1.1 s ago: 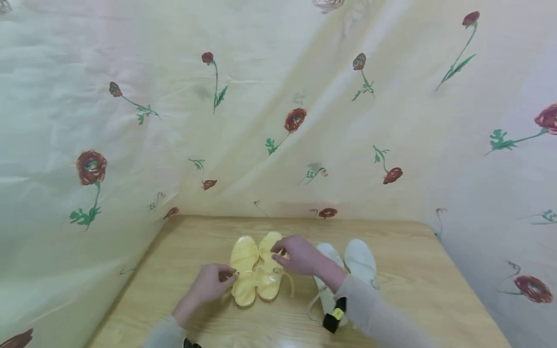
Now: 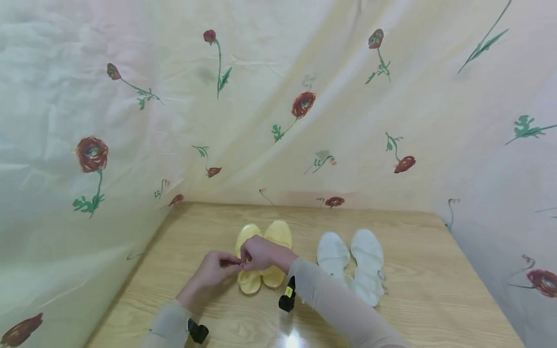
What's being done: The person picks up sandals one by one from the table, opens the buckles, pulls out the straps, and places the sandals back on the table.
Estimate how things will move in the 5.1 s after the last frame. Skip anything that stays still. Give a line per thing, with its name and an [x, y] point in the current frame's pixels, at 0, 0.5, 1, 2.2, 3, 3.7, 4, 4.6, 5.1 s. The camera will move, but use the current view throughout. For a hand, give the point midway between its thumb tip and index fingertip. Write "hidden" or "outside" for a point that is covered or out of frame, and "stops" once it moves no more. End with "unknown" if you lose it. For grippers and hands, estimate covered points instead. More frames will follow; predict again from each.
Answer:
right hand: [252, 266] [253, 254] [251, 265] [258, 264] [253, 264] stops

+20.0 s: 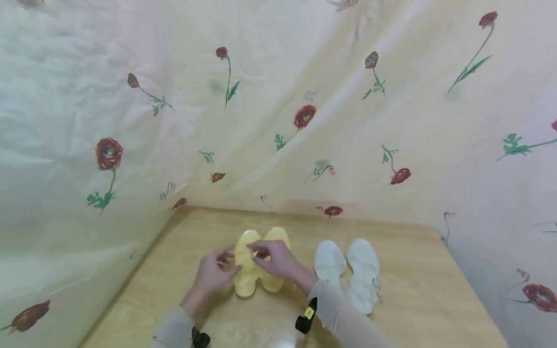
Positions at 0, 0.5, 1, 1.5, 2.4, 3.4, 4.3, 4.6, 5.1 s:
left hand: [248, 258] [238, 243] [252, 266] [251, 267] [247, 265] stops
right hand: [260, 252] [260, 261] [252, 268] [255, 269] [256, 265] [250, 263] stops

